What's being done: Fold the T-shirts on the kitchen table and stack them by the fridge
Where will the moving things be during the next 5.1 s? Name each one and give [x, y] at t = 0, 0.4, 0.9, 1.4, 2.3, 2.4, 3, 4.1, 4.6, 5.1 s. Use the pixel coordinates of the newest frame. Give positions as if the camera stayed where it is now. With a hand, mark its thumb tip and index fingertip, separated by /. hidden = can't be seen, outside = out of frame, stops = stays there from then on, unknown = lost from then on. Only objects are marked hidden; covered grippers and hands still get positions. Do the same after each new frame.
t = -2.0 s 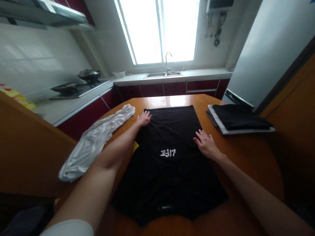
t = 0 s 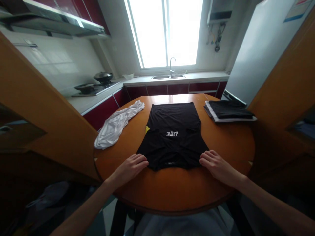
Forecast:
black printed T-shirt: [173, 133] [175, 139] [175, 143] [175, 143] [174, 132] [174, 131] [173, 130] [175, 127] stops
left hand: [146, 165]/[149, 166] [144, 175]/[146, 179] [134, 182]/[142, 180] [135, 175]/[141, 174] [148, 133]/[147, 135] [149, 133]/[148, 135] [150, 125]/[149, 127] [149, 122]/[150, 122] [147, 125]/[144, 126] [146, 146]/[144, 146]
right hand: [205, 163]/[203, 167] [211, 174]/[210, 180] [219, 177]/[212, 176] [219, 179]/[214, 179] [198, 126]/[200, 129] [196, 127]/[199, 129] [195, 120]/[196, 121] [199, 116]/[197, 117] [200, 119]/[201, 119] [205, 141]/[206, 143]

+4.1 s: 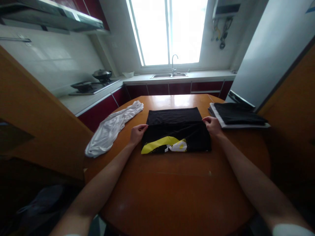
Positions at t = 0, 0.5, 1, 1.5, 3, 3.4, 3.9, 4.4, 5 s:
left hand: [148, 127]/[148, 126] [145, 130]/[142, 131] [143, 155]/[141, 154] [138, 161]/[137, 163] [147, 133]/[146, 134] [148, 131]/[147, 132] [146, 130]/[147, 128] [171, 150]/[172, 138] [168, 146]/[170, 139]
right hand: [203, 121]/[201, 121] [204, 124]/[205, 124] [210, 151]/[212, 153] [220, 155]/[220, 158] [204, 130]/[205, 131] [206, 128]/[206, 128] [206, 126]/[207, 125] [182, 142]/[184, 132] [184, 142]/[182, 134]

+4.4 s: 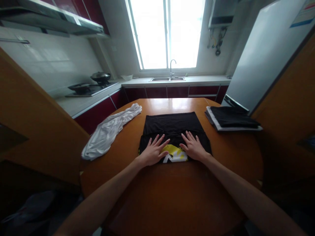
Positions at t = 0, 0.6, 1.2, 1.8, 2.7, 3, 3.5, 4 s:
black printed T-shirt: [173, 138] [173, 138] [174, 139] [175, 138] [170, 154] [169, 156] [169, 149] [169, 148]
left hand: [168, 152]/[170, 140] [166, 148]/[168, 141] [143, 161]/[137, 164] [139, 164]/[137, 165] [119, 179]/[120, 175] [121, 145]/[123, 142] [140, 136]/[140, 137] [140, 133]/[140, 130]
right hand: [180, 144]/[182, 134] [182, 144]/[180, 137] [208, 148]/[212, 153] [215, 157]/[215, 159] [222, 164]/[219, 164] [209, 133]/[206, 132] [191, 127]/[191, 129] [190, 128]/[190, 126]

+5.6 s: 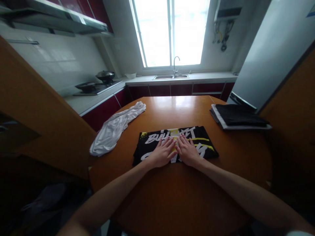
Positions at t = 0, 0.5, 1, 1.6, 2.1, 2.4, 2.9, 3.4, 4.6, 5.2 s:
left hand: [177, 152]/[177, 141] [172, 145]/[171, 135] [168, 142]/[167, 134] [169, 147]/[167, 145] [166, 151]/[164, 154] [166, 158]/[162, 152] [166, 156]/[163, 150] [167, 142]/[169, 139] [142, 134]/[139, 136] [145, 140]/[142, 138]
right hand: [176, 146]/[176, 137] [180, 141]/[182, 132] [186, 135]/[190, 127] [187, 135]/[191, 128] unknown

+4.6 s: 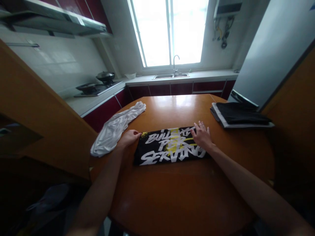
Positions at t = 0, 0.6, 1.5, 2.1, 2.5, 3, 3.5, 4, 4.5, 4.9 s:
black printed T-shirt: [173, 145] [173, 145] [183, 143] [187, 140] [197, 139] stops
left hand: [143, 134]/[140, 136] [146, 140]/[142, 138] [167, 134]/[167, 130] [165, 135]/[166, 135] [179, 154]/[185, 150] [183, 160]/[187, 152] [182, 160]/[186, 160] [188, 135]/[186, 126] [201, 160]/[209, 148] [201, 167]/[212, 158]
right hand: [192, 129]/[194, 123] [189, 131]/[190, 125] [169, 142]/[168, 145] [192, 130]/[190, 130] [206, 132]/[205, 131] [206, 133]/[205, 133] [205, 132]/[205, 130] [193, 131]/[194, 124] [201, 125]/[200, 119] [197, 129]/[197, 123]

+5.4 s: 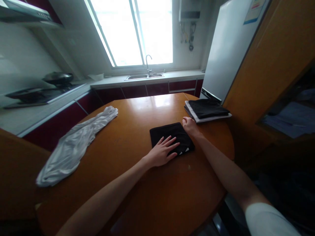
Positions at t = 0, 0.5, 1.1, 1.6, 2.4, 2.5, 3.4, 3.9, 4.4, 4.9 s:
black printed T-shirt: [172, 138] [174, 140] [171, 141] [163, 143] [164, 118] [173, 111] [212, 100] [208, 102] [210, 101] [205, 103]
left hand: [177, 155]/[181, 144] [176, 149]/[179, 141] [169, 134]/[169, 129] [166, 137]/[162, 127] [155, 115]/[159, 98] [155, 114]/[159, 95] [204, 101]/[198, 92] [201, 104]/[194, 97] [203, 106]/[199, 99] [196, 101]/[195, 97]
right hand: [184, 119]/[183, 118] [179, 132]/[184, 132] [173, 123]/[174, 130] [170, 124]/[160, 131] [171, 120]/[168, 123] [180, 112]/[177, 112] [215, 96]/[217, 95] [211, 100]/[214, 101] [216, 102]/[215, 99] [211, 98]/[212, 95]

